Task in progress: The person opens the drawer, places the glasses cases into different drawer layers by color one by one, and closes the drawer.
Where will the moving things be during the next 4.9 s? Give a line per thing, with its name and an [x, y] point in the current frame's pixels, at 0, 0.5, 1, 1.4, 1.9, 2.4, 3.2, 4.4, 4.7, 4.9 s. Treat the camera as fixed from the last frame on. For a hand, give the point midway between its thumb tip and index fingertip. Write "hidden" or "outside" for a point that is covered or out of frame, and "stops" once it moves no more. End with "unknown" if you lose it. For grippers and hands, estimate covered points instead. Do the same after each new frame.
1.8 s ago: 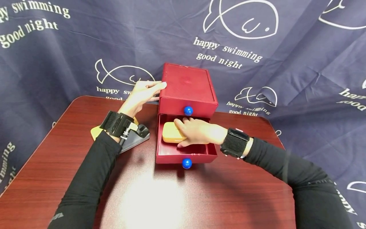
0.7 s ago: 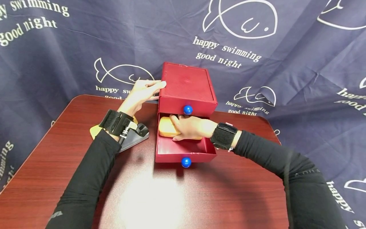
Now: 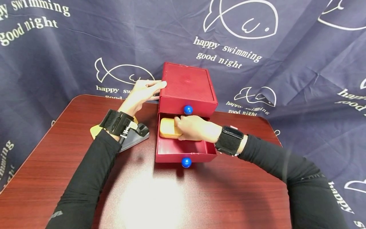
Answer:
yellow glasses case: [179, 128] [179, 126] [179, 124] [179, 123] stops
left hand: [162, 82] [162, 82] [162, 82] [162, 82] [162, 82] [162, 82] [162, 82] [161, 73] [151, 78] [142, 88]
right hand: [177, 132] [177, 126] [177, 122] [176, 122] [175, 124] [175, 123] [176, 130] [214, 85] [211, 91] [212, 92]

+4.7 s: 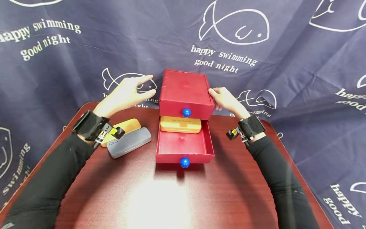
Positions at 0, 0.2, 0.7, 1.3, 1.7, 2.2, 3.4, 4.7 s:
yellow glasses case: [121, 131] [121, 131] [121, 131] [121, 131] [120, 131] [120, 129] [120, 128] [116, 125]
left hand: [150, 84] [142, 92] [124, 114] [112, 131] [113, 130] [114, 129] [117, 132] [111, 128]

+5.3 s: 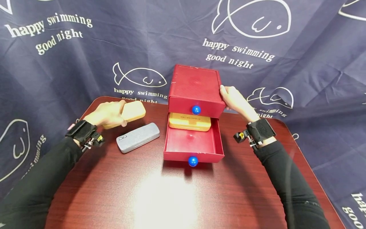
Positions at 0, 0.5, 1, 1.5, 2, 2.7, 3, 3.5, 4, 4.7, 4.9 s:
yellow glasses case: [124, 114] [133, 98] [147, 92] [161, 91] [186, 102] [197, 115] [199, 115] [199, 122] [194, 129] [193, 132] [192, 134]
left hand: [121, 117] [132, 100] [147, 95] [163, 96] [186, 106] [197, 121] [200, 121] [197, 128] [192, 135] [189, 139] [188, 140]

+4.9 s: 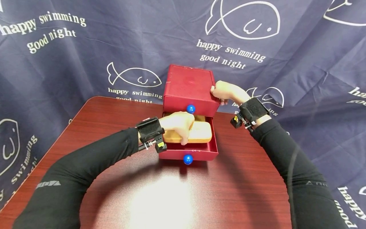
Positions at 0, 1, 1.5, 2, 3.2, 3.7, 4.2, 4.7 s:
left hand: [183, 138] [183, 140] [184, 140] [196, 136] [187, 139] [190, 137] [201, 154] [194, 164]

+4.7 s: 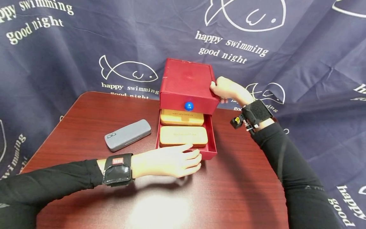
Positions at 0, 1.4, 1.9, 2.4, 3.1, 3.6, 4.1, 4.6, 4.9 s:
red drawer with blue knob: [186, 152] [186, 151] [186, 147] [185, 139] [185, 125] [185, 121] [185, 119] stops
left hand: [192, 165] [189, 163] [187, 159] [185, 151] [183, 135] [184, 130] [186, 125] stops

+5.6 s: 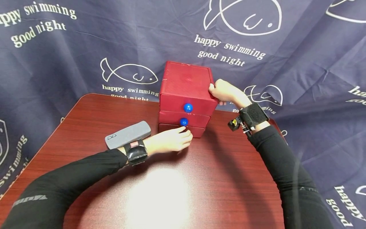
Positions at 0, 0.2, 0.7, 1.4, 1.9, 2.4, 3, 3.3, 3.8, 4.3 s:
red drawer with blue knob: [182, 131] [182, 131] [182, 131] [183, 131] [183, 131] [181, 135] [181, 143] [181, 145] [181, 151] [181, 154]
left hand: [183, 141] [182, 143] [183, 141] [184, 138] [183, 138] [182, 148] [182, 164] [183, 168] [184, 179] [182, 185]

